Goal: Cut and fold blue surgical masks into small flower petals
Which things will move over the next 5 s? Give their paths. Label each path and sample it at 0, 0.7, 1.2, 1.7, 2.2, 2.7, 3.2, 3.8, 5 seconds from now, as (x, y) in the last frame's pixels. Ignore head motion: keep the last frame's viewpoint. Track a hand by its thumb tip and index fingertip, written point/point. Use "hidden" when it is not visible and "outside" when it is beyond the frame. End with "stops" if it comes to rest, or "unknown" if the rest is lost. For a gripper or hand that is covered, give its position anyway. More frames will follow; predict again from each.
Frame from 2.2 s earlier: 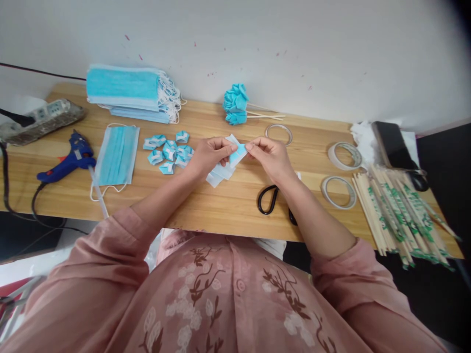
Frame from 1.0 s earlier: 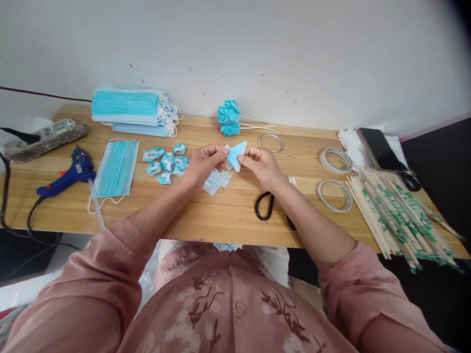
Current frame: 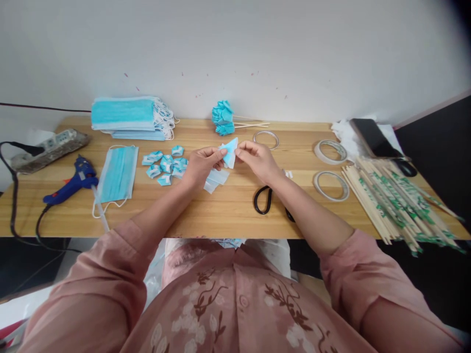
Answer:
left hand: (231, 148)/(222, 162) (228, 145)/(224, 156) (228, 145)/(222, 157) (230, 146)/(224, 157) (230, 148)/(226, 158) (234, 151)/(230, 156) (235, 154)/(231, 159) (231, 149)/(226, 158) (233, 152)/(226, 159)
right hand: (235, 150)/(238, 157) (230, 156)/(224, 160) (229, 155)/(229, 157) (229, 155)/(234, 158) (228, 157)/(234, 155) (228, 156)/(233, 155) (230, 153)/(236, 154) (230, 152)/(232, 149) (233, 151)/(234, 143)

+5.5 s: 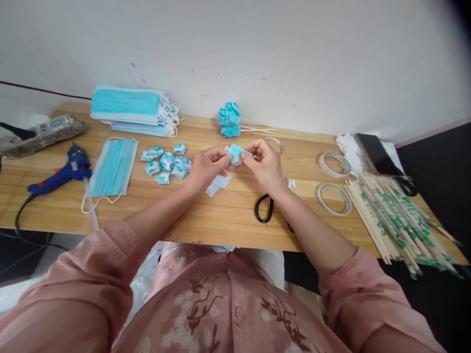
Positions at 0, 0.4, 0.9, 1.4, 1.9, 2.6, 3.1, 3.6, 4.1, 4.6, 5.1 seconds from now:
right hand: (240, 154)/(247, 153) (242, 158)/(243, 157) (240, 155)/(241, 155) (240, 156)/(238, 155) (239, 156)/(235, 152) (241, 149)/(245, 155) (235, 156)/(240, 157) (240, 157)/(242, 158) (239, 155)/(241, 155) (241, 155)/(238, 158) (239, 153)/(239, 150)

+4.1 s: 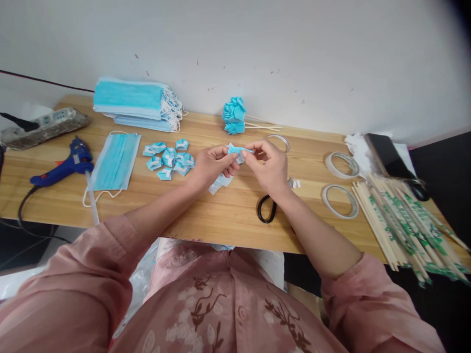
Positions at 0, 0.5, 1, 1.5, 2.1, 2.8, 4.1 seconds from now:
right hand: (243, 152)/(245, 153) (245, 152)/(242, 156) (243, 150)/(243, 147) (237, 157)/(241, 156) (242, 154)/(247, 153) (241, 155)/(244, 156) (241, 157)/(248, 163)

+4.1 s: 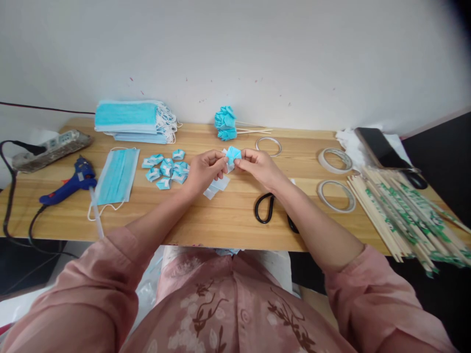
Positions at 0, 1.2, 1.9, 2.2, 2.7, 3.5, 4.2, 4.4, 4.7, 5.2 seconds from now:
left hand: (230, 158)/(227, 166) (231, 161)/(227, 162) (232, 163)/(227, 164) (232, 165)/(228, 166) (233, 166)/(225, 172) stops
right hand: (234, 162)/(242, 167) (233, 161)/(239, 170) (232, 165)/(241, 171) (231, 169)/(241, 175) (231, 160)/(235, 166) (282, 160)/(275, 160) (272, 164)/(270, 165) (275, 165)/(273, 167) (262, 149)/(266, 154) (237, 168)/(241, 168)

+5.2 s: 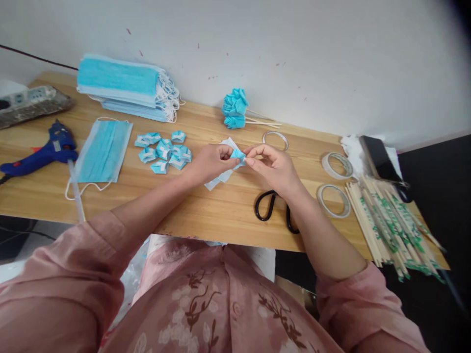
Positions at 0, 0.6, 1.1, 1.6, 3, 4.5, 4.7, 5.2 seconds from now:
right hand: (245, 160)/(248, 161) (245, 160)/(247, 163) (245, 162)/(247, 164) (246, 161)/(247, 164) (248, 151)/(243, 150) (303, 143)/(297, 142) (299, 165)/(291, 163) (298, 171)/(291, 173)

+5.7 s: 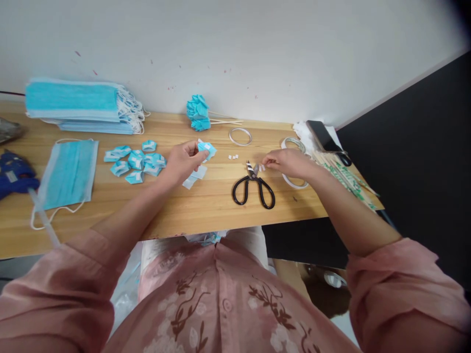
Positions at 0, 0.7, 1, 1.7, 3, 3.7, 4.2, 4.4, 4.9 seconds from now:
right hand: (268, 163)/(264, 166) (267, 161)/(266, 166) (269, 161)/(268, 167) (241, 137)/(245, 141) (210, 149)/(215, 121) (221, 135)/(224, 127) (213, 155)/(215, 156) stops

